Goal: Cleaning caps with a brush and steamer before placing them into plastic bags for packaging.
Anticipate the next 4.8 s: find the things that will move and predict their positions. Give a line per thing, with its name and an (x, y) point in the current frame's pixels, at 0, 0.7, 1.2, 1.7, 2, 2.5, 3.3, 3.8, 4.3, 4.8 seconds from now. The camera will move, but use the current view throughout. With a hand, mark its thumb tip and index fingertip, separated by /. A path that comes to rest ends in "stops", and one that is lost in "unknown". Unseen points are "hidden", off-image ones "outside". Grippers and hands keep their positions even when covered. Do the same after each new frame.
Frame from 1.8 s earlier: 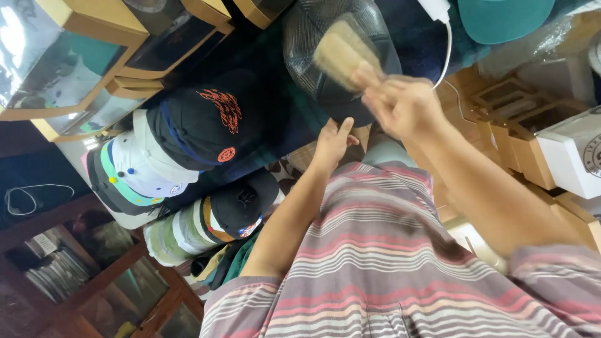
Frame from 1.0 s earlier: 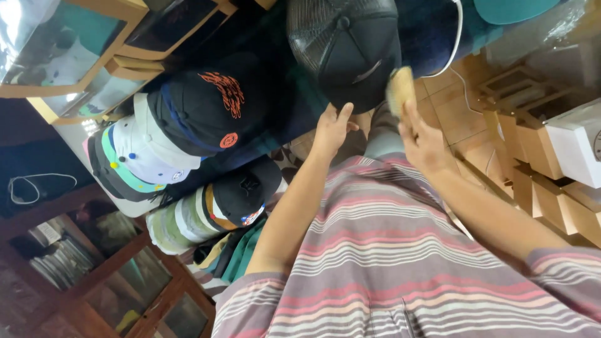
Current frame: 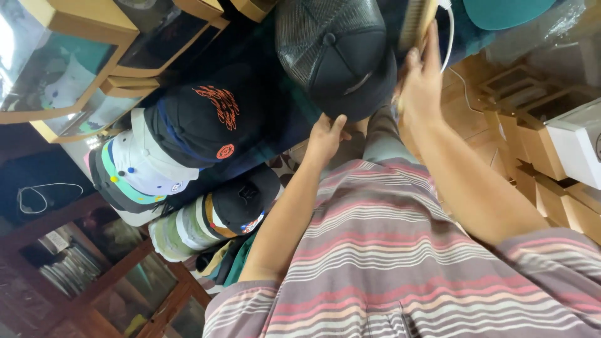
wooden cleaning brush: (417, 33) (395, 88) outside (309, 17) (258, 36) outside outside (425, 78) (414, 20) (414, 20)
black mesh trucker cap: (336, 53) (332, 53) (335, 52) (342, 42) (338, 34) (327, 21) (323, 44) (326, 41) (343, 39) (359, 17)
white handheld steamer: (443, 4) (443, 4) (443, 4) (443, 4) (443, 4) (443, 4) (443, 4) (443, 4) outside outside
left hand: (341, 118)/(341, 116) (340, 115)/(337, 110) (337, 121)/(336, 111) (337, 110)/(337, 104) (332, 100)/(320, 96) (334, 92)/(322, 93) (339, 98)/(298, 78) (342, 98)/(291, 80) (354, 97)/(307, 77) (327, 41)/(301, 24)
right hand: (413, 55)/(437, 24) (389, 114)/(401, 81) outside (329, 8)/(319, 6) outside/(268, 29) outside outside (432, 93)/(436, 81) outside outside

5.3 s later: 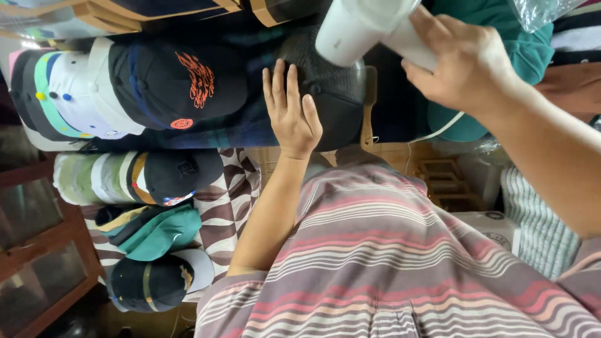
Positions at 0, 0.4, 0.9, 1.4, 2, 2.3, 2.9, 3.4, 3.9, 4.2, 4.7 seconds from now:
white handheld steamer: (368, 21) (295, 28) (314, 47) outside outside outside outside (411, 95) outside (413, 237) (260, 113)
left hand: (307, 94)/(293, 67) (305, 91)/(290, 63) (308, 86)/(295, 59) (312, 65)/(302, 45) (314, 67)/(310, 40) (317, 66)/(314, 39) (322, 69)/(316, 41) (306, 74)/(321, 51) (329, 85)/(336, 52) (312, 86)/(334, 54) (301, 120)/(290, 103)
right hand: (413, 55)/(416, 2) (416, 22)/outside (420, 39)/(408, 8) (429, 32)/outside (435, 42)/outside (435, 46)/(431, 9) (427, 89)/(441, 47) (402, 142)/(417, 106) (411, 159)/(424, 139) (386, 167)/(420, 129) (319, 144)/(314, 117)

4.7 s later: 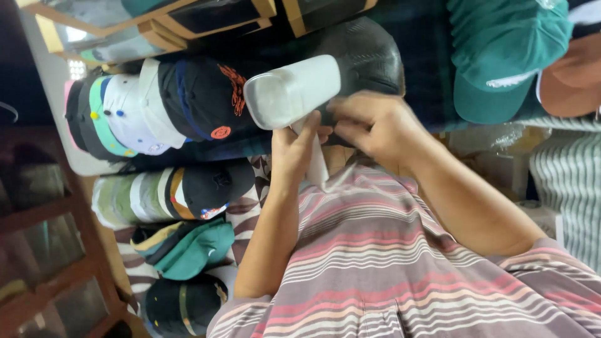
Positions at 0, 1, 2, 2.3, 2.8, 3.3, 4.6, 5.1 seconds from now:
white handheld steamer: (294, 94) (304, 4) (244, 69) (249, 87) (253, 85) (290, 48) (298, 142) (304, 143)
left hand: (318, 113)/(305, 103) (298, 27)/(265, 5) (254, 88)/(244, 81) (258, 101)/(251, 99) (261, 109)/(256, 101) (305, 85)/(270, 58) (315, 145)/(312, 153) (319, 149)/(322, 152)
right hand: (336, 131)/(330, 108) (337, 92)/(356, 24) (343, 91)/(359, 26) (346, 103)/(359, 27) (348, 91)/(361, 25) (351, 84)/(365, 22) (298, 51)/(277, 54) (301, 54)/(277, 57)

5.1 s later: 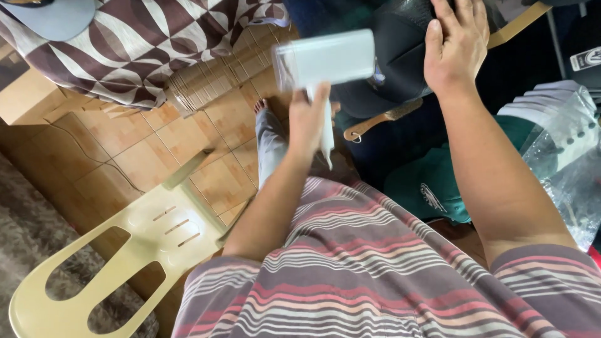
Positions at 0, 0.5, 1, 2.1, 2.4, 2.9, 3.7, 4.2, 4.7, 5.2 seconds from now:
white handheld steamer: (324, 64) (331, 86) (348, 118) (328, 34) (326, 115) (373, 113) (424, 105) (381, 128) (357, 134) (419, 121)
left hand: (327, 88)/(318, 88) (331, 109)/(324, 103) (362, 149)/(357, 141) (334, 67)/(333, 61) (330, 139)/(322, 116) (365, 154)/(349, 101) outside (414, 33)/(470, 0) (413, 36)/(471, 4) (422, 36)/(483, 6)
right hand: (435, 25)/outside (438, 35)/(436, 0) (440, 27)/(437, 1) (451, 31)/outside (437, 27)/outside (390, 126)/(424, 92) (396, 115)/(411, 101) (355, 129)/(371, 116) (330, 129)/(347, 117) (391, 128)/(412, 115)

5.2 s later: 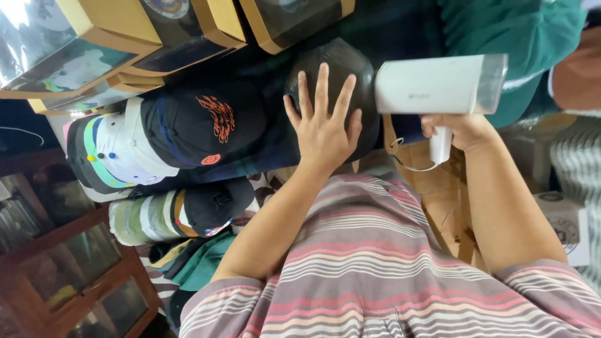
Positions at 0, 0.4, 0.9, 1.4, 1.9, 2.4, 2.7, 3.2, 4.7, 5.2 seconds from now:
black mesh trucker cap: (336, 98) (336, 98) (336, 98) (336, 98) (328, 102) (333, 105) (323, 111) (327, 111) (312, 102) (312, 101)
white handheld steamer: (439, 87) (431, 34) (414, 19) (413, 10) (379, 41) stops
left hand: (359, 110)/(352, 77) (361, 100)/(346, 63) (355, 96)/(344, 64) (319, 93)/(307, 73) (296, 137)/(300, 133) (295, 143)/(299, 145) (286, 146)/(295, 150) (285, 146)/(289, 140) (290, 146)/(295, 142) (291, 146)/(296, 144)
right hand: (430, 124)/(427, 100) (440, 77)/(434, 64) (406, 44)/(406, 43) (414, 50)/(427, 31) (376, 114)/(372, 111) (375, 122)/(366, 126) (365, 131)/(357, 130) (365, 138)/(362, 136) (354, 127)/(343, 131) (353, 127)/(341, 131)

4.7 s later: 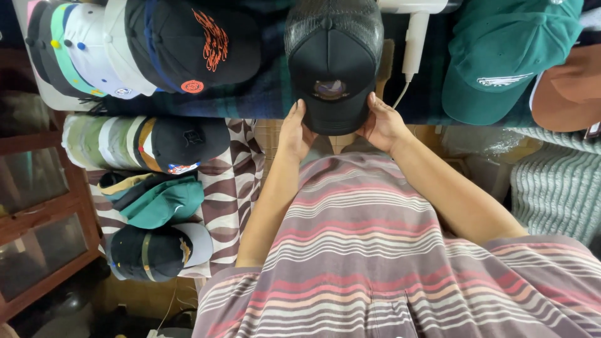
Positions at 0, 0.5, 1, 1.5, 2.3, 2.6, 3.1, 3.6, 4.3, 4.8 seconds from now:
black mesh trucker cap: (333, 58) (334, 56) (342, 44) (355, 44) (343, 25) outside (418, 7) (396, 70) (342, 60) (324, 53)
left hand: (301, 99)/(306, 98) (302, 99)/(308, 98) (299, 76)/(309, 76) (311, 69)/(324, 75) (296, 58)/(283, 13) (288, 44)/outside (289, 56)/outside (320, 89)/(315, 74) (293, 56)/(292, 51) (275, 38)/(282, 48)
right hand: (372, 92)/(360, 94) (372, 91)/(358, 94) (385, 78)/(373, 78) (390, 78)/(381, 75) (396, 45)/(411, 8) (409, 39)/outside (477, 30)/outside (478, 39)/(467, 30) (396, 28)/(393, 28) (380, 29)/(375, 32)

